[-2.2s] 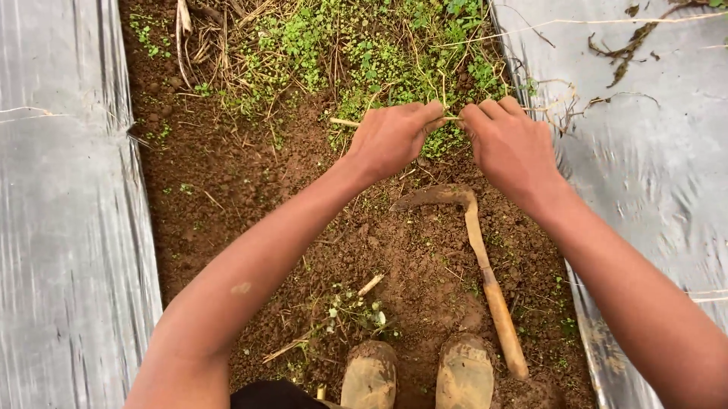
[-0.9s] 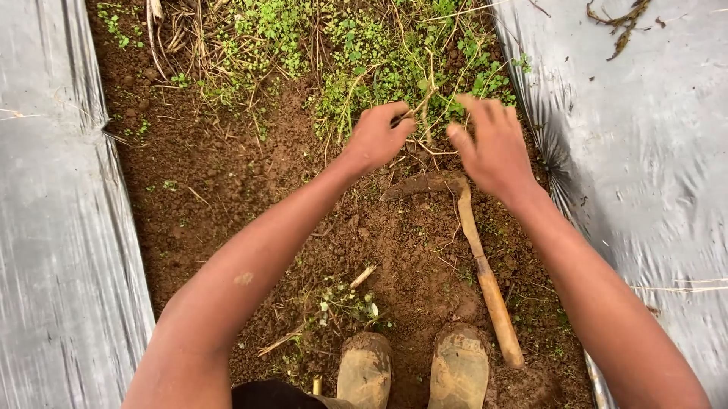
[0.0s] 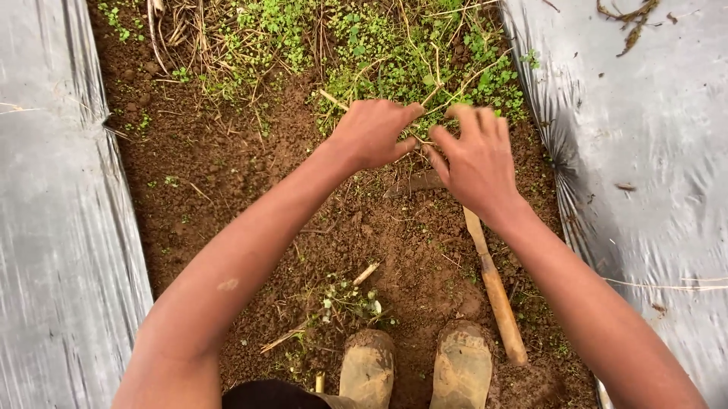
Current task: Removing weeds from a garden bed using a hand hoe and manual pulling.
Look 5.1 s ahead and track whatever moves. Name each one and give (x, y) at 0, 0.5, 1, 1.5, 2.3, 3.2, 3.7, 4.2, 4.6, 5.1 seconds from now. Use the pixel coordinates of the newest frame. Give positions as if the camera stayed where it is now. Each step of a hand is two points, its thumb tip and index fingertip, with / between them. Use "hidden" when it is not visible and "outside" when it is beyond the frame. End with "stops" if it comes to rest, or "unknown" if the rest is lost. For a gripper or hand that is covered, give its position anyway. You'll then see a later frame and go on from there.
curved hand hoe with wooden handle: (480, 241) (480, 241) (480, 241) (480, 241) (477, 241) (528, 187) (600, 145) (607, 138) (589, 141) (593, 161)
thin dry branching twig: (416, 136) (444, 136) (453, 108) (448, 114) (333, 248) (342, 275) hidden hidden hidden hidden
left hand: (409, 140)/(420, 116) (440, 147)/(444, 132) (453, 112)/(457, 99) (441, 141)/(445, 115) (336, 259)/(340, 229) (413, 240)/(423, 229) (534, 87)/(522, 43) (506, 62)/(508, 68) (526, 107)/(493, 96) (493, 106)/(487, 108)
right hand: (430, 144)/(436, 137) (451, 138)/(453, 136) (473, 116)/(459, 114) (462, 120)/(455, 106) (475, 276)/(500, 274) (507, 231)/(509, 212) (552, 188)/(564, 185) (552, 180)/(564, 183) (538, 187)/(547, 176) (547, 203)/(553, 193)

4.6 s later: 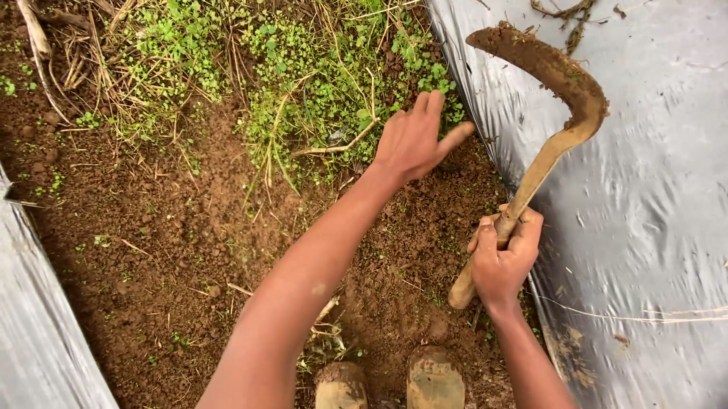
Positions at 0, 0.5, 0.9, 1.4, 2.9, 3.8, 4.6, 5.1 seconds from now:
curved hand hoe with wooden handle: (539, 170) (555, 192) (539, 193) (494, 193) (498, 213) (511, 220) (468, 206) (485, 210)
left hand: (472, 126)/(440, 109) (442, 118)/(436, 120) (455, 99)/(414, 88) (423, 94)/(423, 103) (411, 127)/(413, 119) (402, 125)/(398, 110) (388, 130)/(393, 117) (382, 134)/(392, 121)
right hand: (490, 220)/(499, 208) (501, 237)/(507, 226) (493, 234)/(498, 228) (468, 229)/(474, 212) (472, 248)/(476, 229) (478, 260)/(483, 240) (451, 244)/(452, 226) (458, 243)/(462, 224)

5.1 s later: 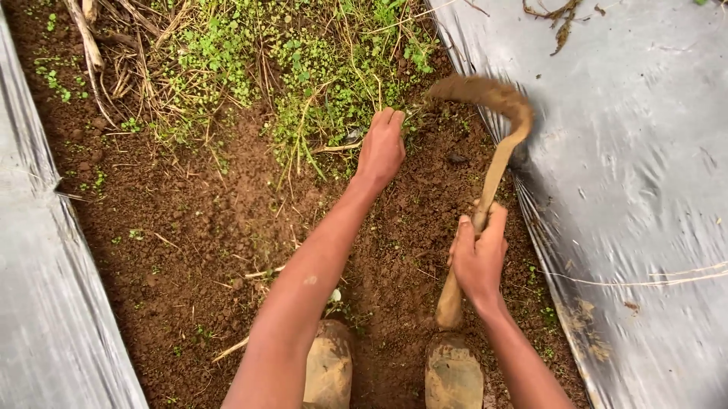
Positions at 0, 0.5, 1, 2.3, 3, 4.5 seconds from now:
curved hand hoe with wooden handle: (493, 180) (501, 183) (467, 204) (453, 178) (471, 169) (502, 204)
thick pale bent plant stalk: (350, 147) (350, 147) (350, 147) (350, 147) (350, 147) (344, 163)
left hand: (394, 132)/(403, 121) (390, 141)/(398, 130) (378, 153)/(387, 142) (366, 142)/(370, 140) (370, 159)/(369, 152) (395, 166)/(409, 153)
right hand: (468, 221)/(471, 204) (472, 226)/(475, 206) (447, 240)/(447, 227) (445, 212)/(445, 200) (453, 204)/(455, 189) (478, 245)/(486, 222)

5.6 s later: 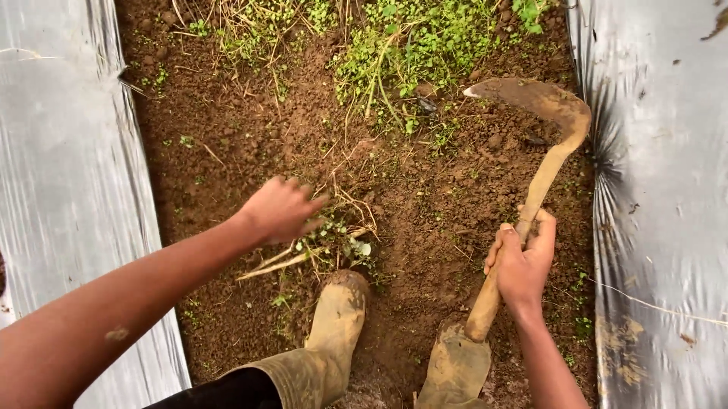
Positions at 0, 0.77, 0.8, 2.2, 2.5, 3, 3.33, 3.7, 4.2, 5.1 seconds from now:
curved hand hoe with wooden handle: (538, 191) (522, 202) (527, 199) (520, 202) (519, 199) (532, 167) (521, 169) (491, 205) (463, 163) (442, 206)
small clump of green weeds: hidden hidden hidden hidden hidden hidden hidden hidden (371, 121) (370, 147)
left hand: (322, 225)/(322, 198) (428, 132)/(422, 127) (428, 133)/(422, 128) (315, 204)/(322, 191) (355, 178)/(347, 153) (404, 134)/(409, 123) (397, 131)/(402, 122) (373, 150)/(379, 145) (379, 124)/(370, 96) (367, 151)/(374, 144)
right hand: (510, 227)/(520, 205) (499, 239)/(504, 217) (502, 239)/(506, 217) (496, 241)/(504, 220) (497, 240)/(503, 217) (498, 207)/(505, 184) (488, 212)/(493, 190) (477, 242)/(477, 223) (449, 197)/(452, 182) (431, 251)/(433, 234)

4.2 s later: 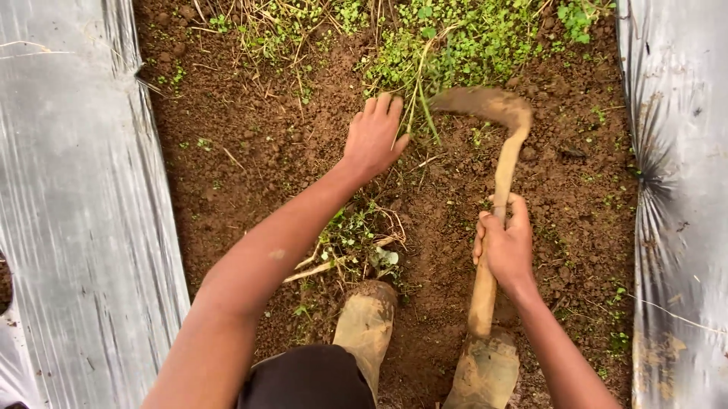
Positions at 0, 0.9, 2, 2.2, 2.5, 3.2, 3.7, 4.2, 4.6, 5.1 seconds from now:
curved hand hoe with wooden handle: (503, 180) (477, 222) (498, 210) (496, 216) (506, 201) (504, 239) (610, 229) (595, 224) (680, 125) outside
small clump of green weeds: (403, 132) (405, 160) (413, 161) (417, 175) (422, 181) (411, 191) (366, 240) (366, 234) stops
left hand: (406, 134)/(398, 105) (395, 162)/(402, 155) (407, 167)/(408, 147) (412, 181)/(414, 167) (417, 185)/(416, 175) (404, 189)/(416, 185) (383, 231)/(382, 230) (401, 208)/(412, 194) (419, 180)/(422, 179) (554, 114)/(577, 84)
right hand: (487, 215)/(490, 198) (465, 268)/(466, 250) (484, 251)/(484, 232) (481, 254)/(481, 239) (489, 234)/(491, 216) (499, 279)/(499, 260) (576, 264)/(588, 250) (566, 259)/(576, 241) (633, 168)/(649, 157) outside

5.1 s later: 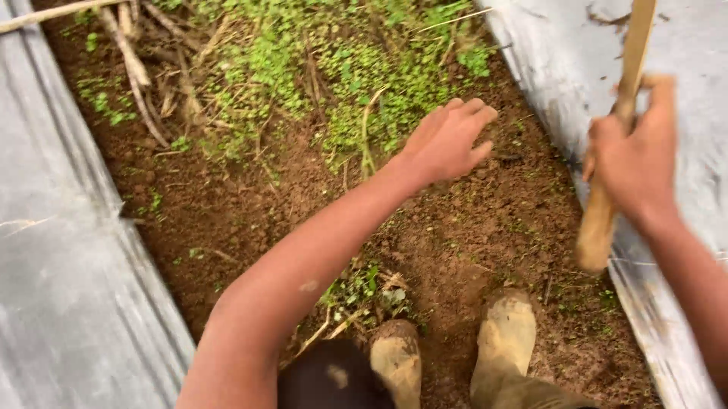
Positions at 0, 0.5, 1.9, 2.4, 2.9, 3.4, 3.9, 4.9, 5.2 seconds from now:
curved hand hoe with wooden handle: (632, 62) (594, 135) (548, 112) (536, 112) (549, 100) (531, 96) (538, 125) (515, 121) (522, 122)
left hand: (488, 144)/(495, 117) (486, 75)/(475, 43) (435, 91)/(431, 87) (432, 80)/(432, 40) (425, 77)/(440, 61) (430, 88)/(433, 78) (441, 109)/(434, 78) (423, 102)/(431, 90) (418, 98)/(423, 88)
right hand: (606, 123)/(620, 96) (561, 173)/(567, 165) (523, 154)/(522, 139) (512, 153)/(513, 141) (517, 139)/(519, 130) (506, 137)/(506, 121) (505, 167)/(508, 150) (499, 158)/(496, 146) (498, 162)/(497, 149)

